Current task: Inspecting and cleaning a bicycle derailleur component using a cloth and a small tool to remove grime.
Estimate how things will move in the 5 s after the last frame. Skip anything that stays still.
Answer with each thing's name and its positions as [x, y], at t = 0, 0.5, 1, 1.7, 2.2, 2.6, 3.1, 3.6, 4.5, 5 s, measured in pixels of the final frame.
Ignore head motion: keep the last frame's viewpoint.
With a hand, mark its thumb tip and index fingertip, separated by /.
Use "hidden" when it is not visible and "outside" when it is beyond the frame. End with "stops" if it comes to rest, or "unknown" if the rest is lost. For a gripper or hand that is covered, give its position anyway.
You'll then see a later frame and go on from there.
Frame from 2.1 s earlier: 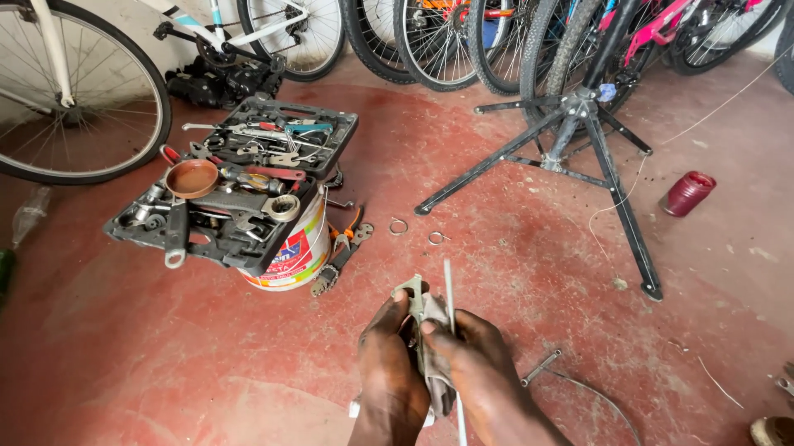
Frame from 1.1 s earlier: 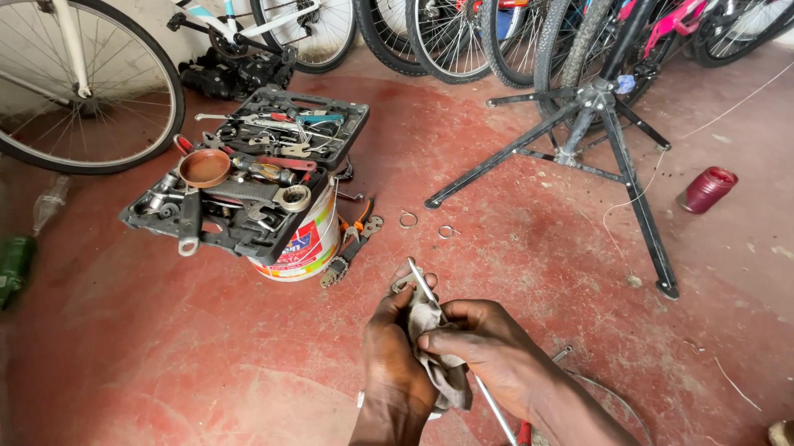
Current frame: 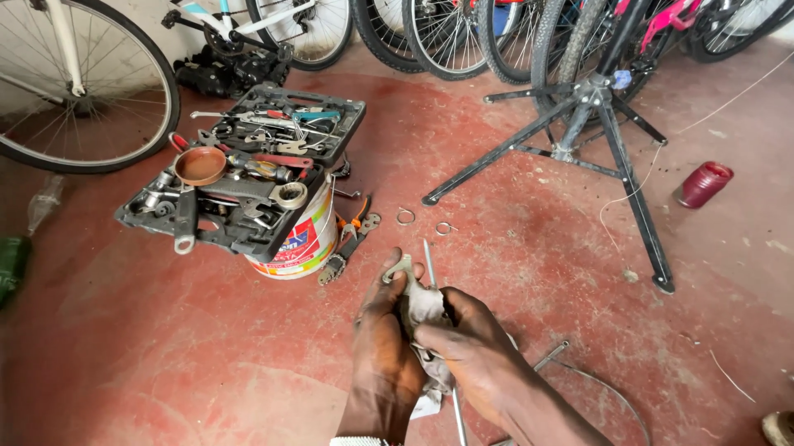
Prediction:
metal derailleur cage plate: [402, 285] [418, 297] [432, 323] [447, 308] [451, 307] [446, 298] [447, 305] [445, 275] [451, 320] [463, 322]
grimy grey cloth: [428, 320] [441, 312] [454, 338] [456, 318] [467, 299] [471, 278] [462, 293] [457, 284] [463, 290] [470, 292]
thin metal screwdriver shaft: [443, 334] [453, 324] [463, 295] [493, 277] [500, 317] [494, 317] [491, 319] [484, 282] [492, 286] [498, 319]
left hand: [399, 280]/[399, 249] [406, 285]/[412, 255] [412, 295]/[433, 269] [421, 298]/[443, 291] [461, 322]/[455, 307] [462, 310]/[464, 319] [448, 303]/[447, 307] [428, 305]/[436, 308] [439, 327]/[447, 322] [457, 326]/[460, 322]
right hand: [423, 336]/[408, 310] [430, 311]/[424, 297] [432, 292]/[429, 305] [471, 270]/[449, 296] [472, 288]/[472, 273] [482, 271]/[477, 273] [466, 276]/[461, 283] [466, 299]/[460, 282] [483, 277]/[472, 305] [497, 279]/[484, 303]

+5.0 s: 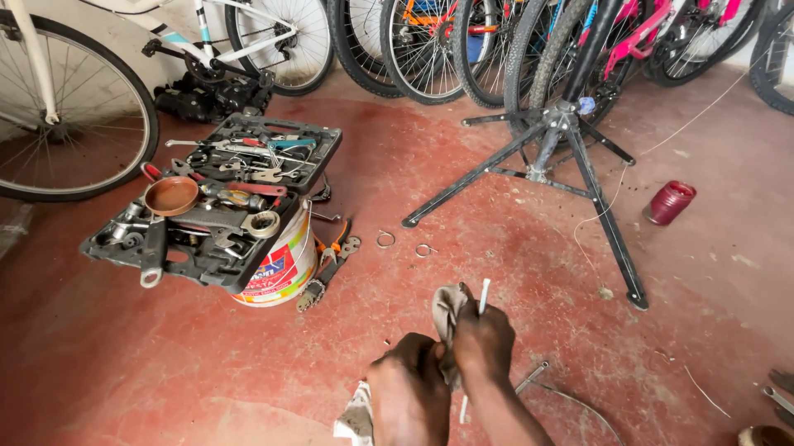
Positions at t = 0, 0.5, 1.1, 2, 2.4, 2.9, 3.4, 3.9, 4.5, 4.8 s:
metal derailleur cage plate: [439, 349] [410, 300] [410, 322] [422, 319] [423, 326] [432, 307] [429, 288] [408, 325] [408, 322] [405, 310]
grimy grey cloth: [447, 318] [436, 331] [428, 358] [432, 336] [434, 310] [440, 300] [424, 314] [433, 310] [451, 305] [422, 322]
thin metal screwdriver shaft: [475, 344] [471, 338] [444, 316] [470, 310] [455, 330] [451, 306] [440, 317] [443, 348] [484, 313] [433, 303]
left hand: [431, 355]/[435, 351] [390, 330]/[397, 321] [393, 328]/[399, 336] [401, 335]/[408, 338] [402, 328]/[413, 331] [410, 315]/[421, 330] [358, 300]/[407, 306] [375, 300]/[423, 304] [409, 339]/[407, 299] [406, 314]/[416, 321]
right hand: [473, 304]/[462, 328] [442, 300]/[432, 297] [433, 333]/[424, 329] [455, 312]/[447, 333] [433, 308]/[426, 302] [440, 308]/[431, 330] [411, 341]/[409, 325] [427, 309]/[417, 327] [448, 298]/[439, 293] [433, 325]/[430, 309]

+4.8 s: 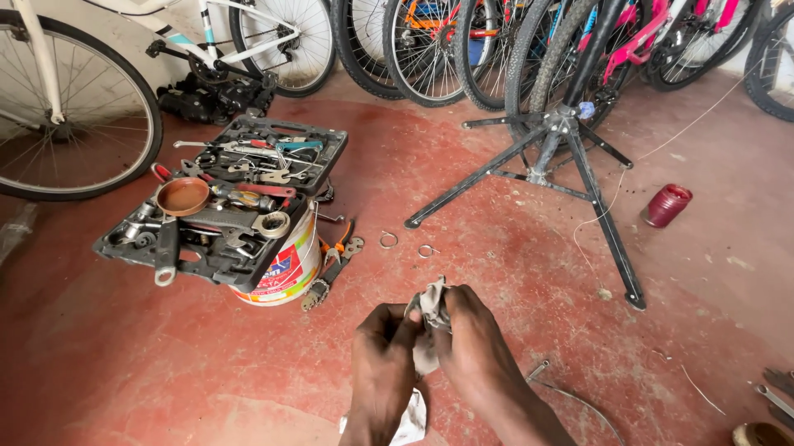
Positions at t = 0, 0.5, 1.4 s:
metal derailleur cage plate: [414, 310] [409, 318] [429, 354]
grimy grey cloth: [431, 322] [428, 355] [449, 297]
thin metal screwdriver shaft: [440, 304] [464, 352] [470, 302]
left hand: [415, 315]/[424, 321] [396, 314]/[410, 316] [415, 319]/[425, 310]
right hand: [441, 325]/[438, 309] [448, 310]/[442, 325] [428, 313]/[425, 302]

